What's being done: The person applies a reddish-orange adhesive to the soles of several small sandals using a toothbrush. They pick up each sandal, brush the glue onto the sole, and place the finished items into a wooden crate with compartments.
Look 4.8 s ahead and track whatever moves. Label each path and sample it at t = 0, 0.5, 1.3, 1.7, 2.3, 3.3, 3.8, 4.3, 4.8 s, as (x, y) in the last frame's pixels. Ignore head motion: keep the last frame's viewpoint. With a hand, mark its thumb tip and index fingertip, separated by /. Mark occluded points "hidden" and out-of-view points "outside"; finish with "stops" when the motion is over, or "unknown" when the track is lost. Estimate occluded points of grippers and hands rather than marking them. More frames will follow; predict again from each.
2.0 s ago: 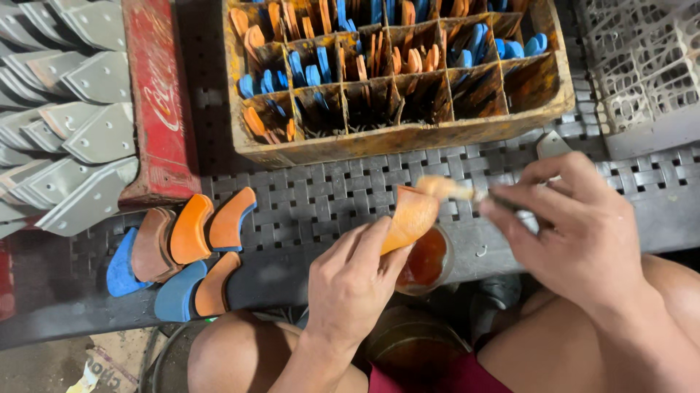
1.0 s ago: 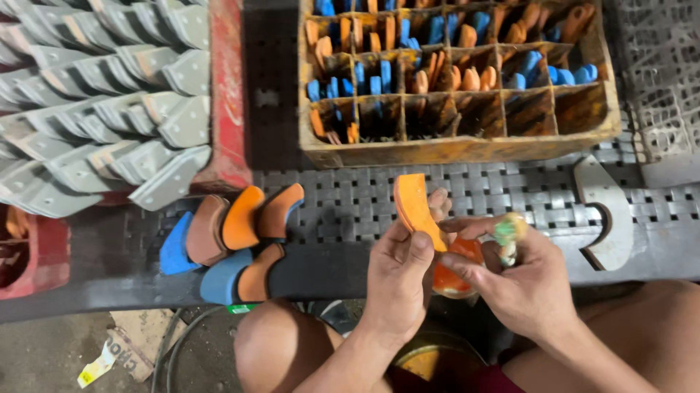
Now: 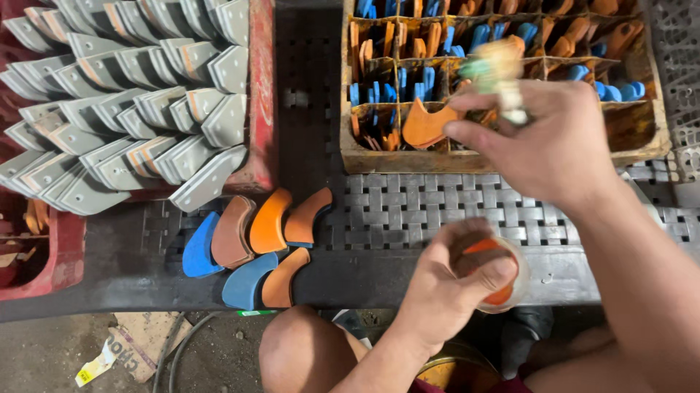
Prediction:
green and white toothbrush: (503, 85) (404, 96) (414, 82) (302, 206) (338, 208) (596, 229) (619, 222) (625, 223) (507, 274)
curved orange sole piece: (306, 216) (306, 216) (306, 216) (299, 225) (321, 229) (497, 245) (518, 247) (522, 254) (414, 189)
cup of reddish-orange glue: (494, 274) (494, 268) (486, 268) (480, 277) stops
left hand: (509, 266)/(486, 226) (530, 284)/(507, 259) (543, 315)/(513, 284) (541, 382)/(503, 348) (508, 380)/(472, 358) (503, 262)/(491, 258) (521, 289)/(500, 262) (531, 306)/(513, 267) (441, 247)/(414, 216)
right hand: (455, 130)/(463, 103) (404, 137)/(410, 125) (398, 120)/(405, 92) (322, 217)/(304, 198) (351, 217)/(333, 190) (541, 240)/(521, 225) (535, 247)/(528, 200) (541, 252)/(533, 205) (521, 293)/(532, 276)

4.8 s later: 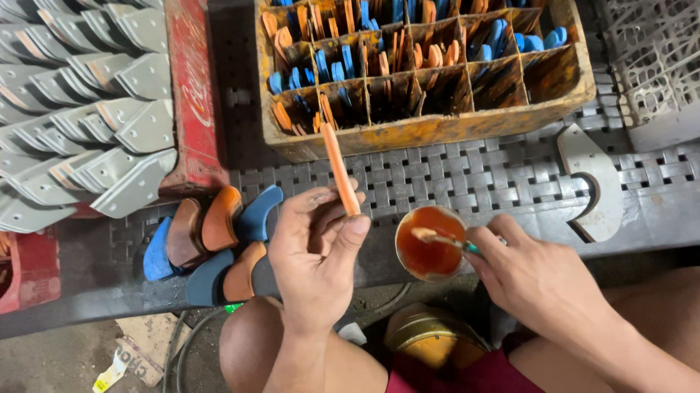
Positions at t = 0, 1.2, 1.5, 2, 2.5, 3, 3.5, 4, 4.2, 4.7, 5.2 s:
green and white toothbrush: (457, 243) (449, 307) (677, 229) (500, 167) (482, 210) (489, 204) (484, 233) (541, 160) (516, 193) (461, 249) (489, 243)
curved orange sole piece: (340, 169) (349, 172) (375, 187) (426, 208) (425, 209) (428, 211) (429, 206) (441, 214) (438, 213) (437, 232) (420, 218)
left hand: (362, 222)/(335, 195) (365, 220)/(342, 191) (371, 222)/(365, 191) (402, 241)/(408, 212) (403, 244)/(408, 210) (421, 250)/(400, 200) (421, 246)/(397, 200) (423, 248)/(412, 205) (424, 248)/(412, 206) (414, 258)/(410, 198) (426, 249)/(437, 212)
right hand: (471, 260)/(481, 242) (479, 303)/(481, 304) (615, 224)/(593, 232) (499, 194)/(499, 179) (492, 204)/(497, 184) (507, 225)/(513, 205) (495, 231)/(492, 208) (534, 192)/(545, 169) (528, 201)/(536, 173) (487, 246)/(478, 227) (468, 273)/(482, 224)

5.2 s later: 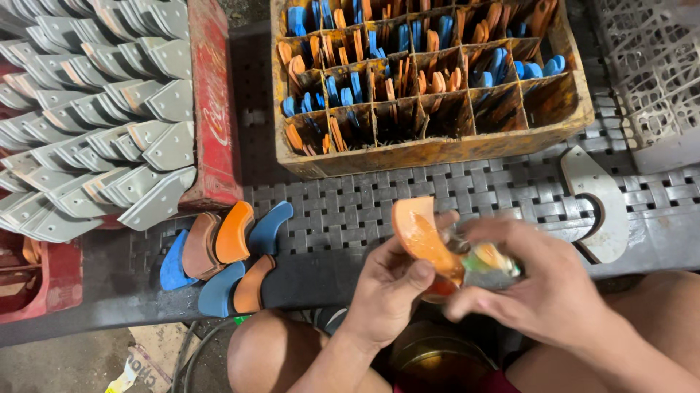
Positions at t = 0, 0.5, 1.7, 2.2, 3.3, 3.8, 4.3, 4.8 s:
green and white toothbrush: (490, 262) (500, 208) (501, 209) (486, 250) (480, 237) (507, 198) (527, 177) (516, 235)
curved orange sole piece: (422, 236) (439, 257) (432, 256) (451, 268) (430, 221) (448, 231) (443, 228) (398, 224)
left hand: (428, 266)/(440, 231) (426, 282)/(455, 271) (422, 285)/(453, 269) (435, 294)/(463, 282) (424, 251)/(403, 224) (433, 261)/(420, 232) (435, 257)/(415, 227) (403, 248)/(416, 216)
right hand: (469, 291)/(483, 243) (505, 231)/(507, 217) (503, 236)/(506, 219) (497, 249)/(499, 227) (497, 243)/(501, 221) (512, 223)/(522, 200) (506, 224)/(531, 178) (439, 268)/(451, 241)

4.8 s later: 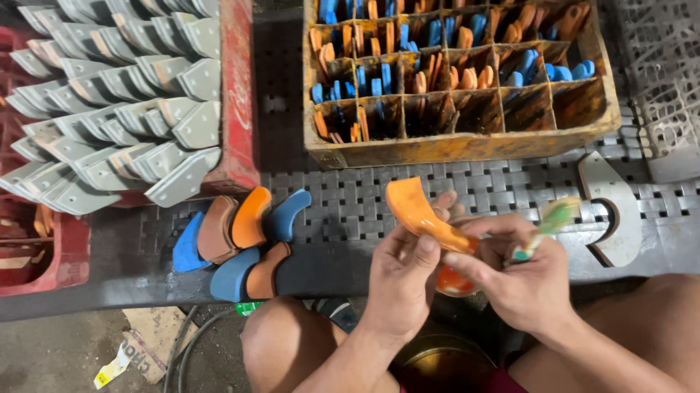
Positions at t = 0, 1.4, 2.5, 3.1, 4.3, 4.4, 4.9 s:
green and white toothbrush: (539, 233) (361, 102) (512, 195) (536, 201) (511, 206) (546, 199) (522, 211)
curved blue sole pieces: (285, 215) (285, 215) (285, 215) (295, 202) (456, 251) (462, 248) (464, 253)
cup of reddish-orange glue: (456, 273) (452, 258) (455, 207) stops
left hand: (430, 239)/(441, 208) (464, 253)/(451, 234) (416, 241)/(379, 213) (286, 220)/(279, 207) (463, 250)/(433, 239) (439, 235)/(431, 237) (476, 267)/(455, 247)
right hand: (459, 262)/(473, 235) (402, 114)/(396, 102) (493, 214)/(507, 204) (509, 230)/(522, 199) (485, 244)/(478, 225) (497, 231)/(492, 217) (495, 238)/(473, 238)

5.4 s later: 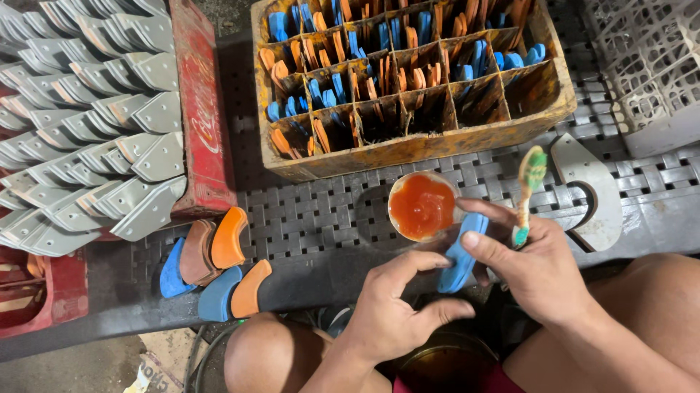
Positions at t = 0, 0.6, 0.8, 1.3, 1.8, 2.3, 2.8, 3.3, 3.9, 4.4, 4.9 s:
green and white toothbrush: (525, 199) (443, 209) (438, 220) (440, 240) (441, 258) (481, 194) (443, 234) (481, 205) (481, 204) (477, 207) (439, 246)
curved blue sole pieces: (463, 253) (322, 200) (325, 201) (326, 203) (327, 202) (373, 218) (396, 226) (391, 230) (403, 226) stops
left hand: (466, 305)/(447, 266) (340, 244)/(319, 213) (342, 245)/(320, 216) (339, 244)/(323, 215) (339, 239)/(324, 211) (355, 246)/(361, 219) (375, 259)/(381, 226) (371, 262)/(379, 231) (408, 261)/(382, 218) (408, 260)/(375, 220) (405, 259)/(367, 220)
right hand: (471, 241)/(460, 209) (461, 230)/(469, 207) (451, 233)/(459, 210) (456, 252)/(464, 241) (476, 239)/(474, 240) (501, 212)/(495, 187) (463, 232)/(461, 212) (485, 219)/(488, 204) (498, 217)/(505, 197) (477, 230)/(481, 207) (459, 247)/(460, 225)

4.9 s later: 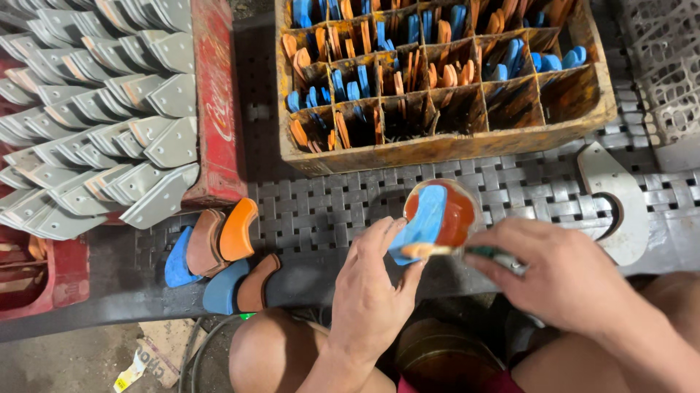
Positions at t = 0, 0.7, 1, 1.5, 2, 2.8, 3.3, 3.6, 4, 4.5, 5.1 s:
green and white toothbrush: (459, 251) (514, 199) (498, 288) (518, 250) (496, 223) (495, 253) (544, 191) (487, 225) (517, 202) (492, 231) (483, 242)
curved blue sole pieces: (421, 225) (437, 236) (442, 245) (438, 225) (423, 240) (443, 261) (435, 245) (434, 225) (437, 225) (449, 233) (429, 224)
left hand: (423, 262)/(387, 220) (428, 268)/(406, 226) (412, 271)/(418, 221) (438, 268)/(409, 216) (420, 265)/(445, 250) (432, 298)/(465, 279) (446, 277)/(453, 250) (427, 256)/(411, 229) (426, 255)/(410, 227) (430, 262)/(420, 232) (419, 253)/(404, 227)
right hand: (480, 253)/(483, 231) (534, 220)/(539, 189) (494, 279)/(495, 244) (480, 268)/(493, 255) (512, 260)/(509, 226) (507, 251)/(509, 232) (537, 209)/(549, 189) (506, 243)/(518, 220) (507, 229)/(520, 212) (503, 237)/(512, 220) (495, 240)/(507, 221)

